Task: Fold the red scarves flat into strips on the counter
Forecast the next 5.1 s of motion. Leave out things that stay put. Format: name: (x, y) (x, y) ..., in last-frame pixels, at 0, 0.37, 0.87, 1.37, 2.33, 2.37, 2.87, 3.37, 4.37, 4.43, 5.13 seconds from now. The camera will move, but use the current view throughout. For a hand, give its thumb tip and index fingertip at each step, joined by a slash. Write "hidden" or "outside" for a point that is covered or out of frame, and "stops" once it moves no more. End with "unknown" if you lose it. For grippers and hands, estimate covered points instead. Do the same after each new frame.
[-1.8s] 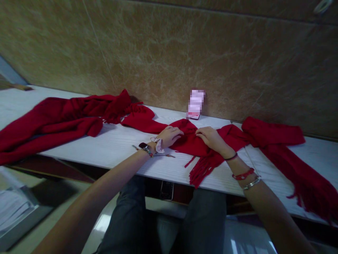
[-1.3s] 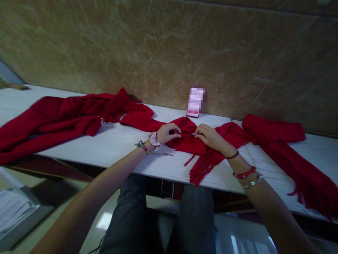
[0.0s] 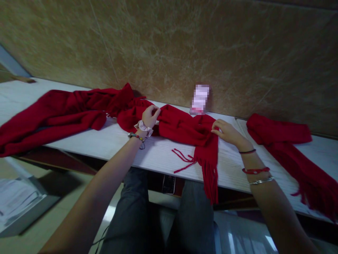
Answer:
red fringed scarf: (182, 128) (182, 128) (184, 125) (184, 134) (184, 135) (184, 135) (183, 134) (183, 136) (184, 137) (183, 136) (185, 143)
left hand: (160, 110)/(159, 112) (163, 109)/(159, 108) (159, 110)/(155, 101) (160, 107)/(162, 113) unknown
right hand: (211, 131)/(213, 133) (205, 130)/(203, 128) (217, 121)/(214, 122) (208, 128)/(207, 133) (200, 134)/(199, 133) (201, 133)/(200, 133) (201, 136)/(200, 133) (206, 127)/(208, 128) (203, 125)/(204, 125) (202, 126)/(203, 127) (199, 128)/(201, 129)

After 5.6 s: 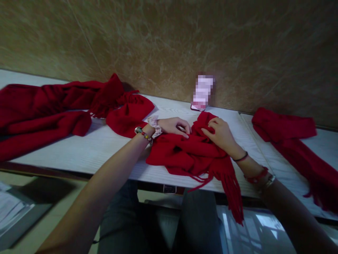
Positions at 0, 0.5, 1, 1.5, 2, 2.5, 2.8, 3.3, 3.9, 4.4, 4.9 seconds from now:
red fringed scarf: (186, 149) (183, 135) (185, 140) (184, 137) (186, 142) (184, 140) (184, 143) (183, 142) (182, 142) (184, 142) (181, 125)
left hand: (191, 137)/(188, 133) (163, 101)/(161, 103) (177, 117)/(178, 114) (175, 104)/(173, 116) (182, 123)/(181, 121) (179, 116)/(178, 115) (184, 125)/(181, 128) (185, 121)/(180, 120) (178, 112)/(175, 117) (181, 122)/(181, 122) (159, 94)/(158, 96)
right hand: (203, 128)/(205, 131) (206, 124)/(206, 128) (212, 122)/(213, 123) (209, 124)/(210, 127) (204, 125)/(205, 128) (211, 125)/(214, 130) (201, 124)/(199, 122) (195, 122)/(196, 128) (208, 128)/(210, 131) (203, 122)/(205, 125) (233, 104)/(233, 110)

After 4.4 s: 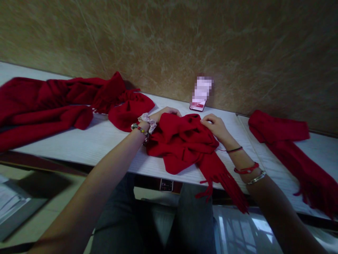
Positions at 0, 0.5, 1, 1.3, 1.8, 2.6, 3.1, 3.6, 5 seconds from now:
red fringed scarf: (182, 140) (179, 123) (178, 132) (179, 132) (180, 120) (180, 134) (179, 126) (177, 120) (180, 128)
left hand: (179, 120)/(179, 120) (159, 92)/(158, 94) (170, 101)/(169, 108) (181, 108)/(181, 109) (161, 90)/(159, 91) (181, 113)/(181, 113) (164, 94)/(161, 95) (157, 88)/(154, 91) (176, 108)/(176, 106)
right hand: (200, 121)/(202, 124) (229, 104)/(229, 110) (205, 118)/(203, 118) (205, 119)/(203, 118) (235, 102)/(232, 104) (200, 121)/(201, 124) (215, 110)/(217, 115) (222, 107)/(225, 113) (208, 115)/(208, 115)

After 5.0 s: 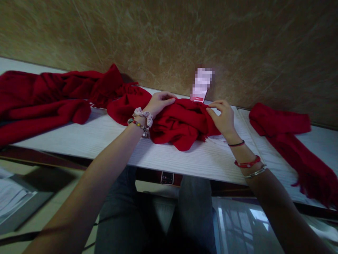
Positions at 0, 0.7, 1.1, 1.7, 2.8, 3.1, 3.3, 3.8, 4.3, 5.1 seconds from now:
red fringed scarf: (180, 122) (180, 124) (182, 126) (180, 123) (181, 122) (182, 126) (181, 123) (182, 120) (183, 131) (182, 124)
left hand: (175, 101)/(175, 99) (175, 97)/(176, 103) (182, 109)/(181, 109) (171, 99)/(166, 105) (169, 90)/(168, 102) (180, 111)/(182, 105) (177, 104)/(179, 103) (167, 97)/(171, 92) (180, 116)/(183, 109) (163, 96)/(164, 90)
right hand: (208, 108)/(207, 108) (206, 111)/(204, 113) (208, 108)/(207, 110) (215, 111)/(215, 112) (211, 108)/(213, 106) (204, 116)/(203, 112) (205, 120)/(204, 114) (221, 111)/(219, 109) (204, 121)/(200, 120) (218, 109)/(215, 105)

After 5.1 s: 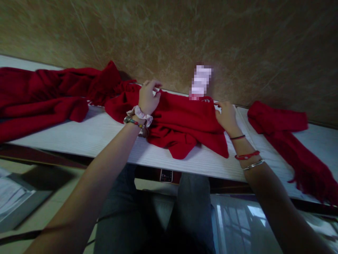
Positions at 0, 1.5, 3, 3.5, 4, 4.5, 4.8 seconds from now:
left hand: (162, 93)/(163, 88) (174, 120)/(176, 117) (172, 116)/(175, 112) (163, 95)/(165, 94) (169, 105)/(174, 103) (173, 114)/(177, 111) (174, 112)/(179, 107)
right hand: (217, 107)/(213, 103) (193, 126)/(192, 126) (195, 121)/(194, 123) (196, 122)/(196, 116) (210, 111)/(208, 103) (200, 123)/(199, 125) (217, 104)/(215, 105)

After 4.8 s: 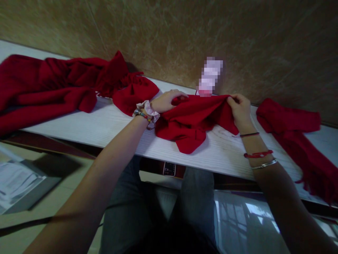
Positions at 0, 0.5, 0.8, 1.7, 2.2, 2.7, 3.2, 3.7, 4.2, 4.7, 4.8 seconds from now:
left hand: (181, 106)/(187, 101) (186, 111)/(189, 103) (179, 87)/(181, 85) (174, 82)/(173, 82) (174, 88)/(176, 85) (178, 98)/(178, 93) (178, 90)/(176, 82) (175, 89)/(176, 86) (183, 109)/(186, 102) (180, 88)/(181, 88) (179, 89)/(181, 88)
right hand: (226, 99)/(223, 101) (214, 112)/(208, 111) (220, 102)/(218, 101) (228, 98)/(225, 99) (202, 116)/(200, 111) (221, 100)/(222, 97) (219, 102)/(216, 103) (208, 113)/(205, 114) (210, 108)/(209, 111) (203, 116)/(200, 112) (208, 111)/(205, 110)

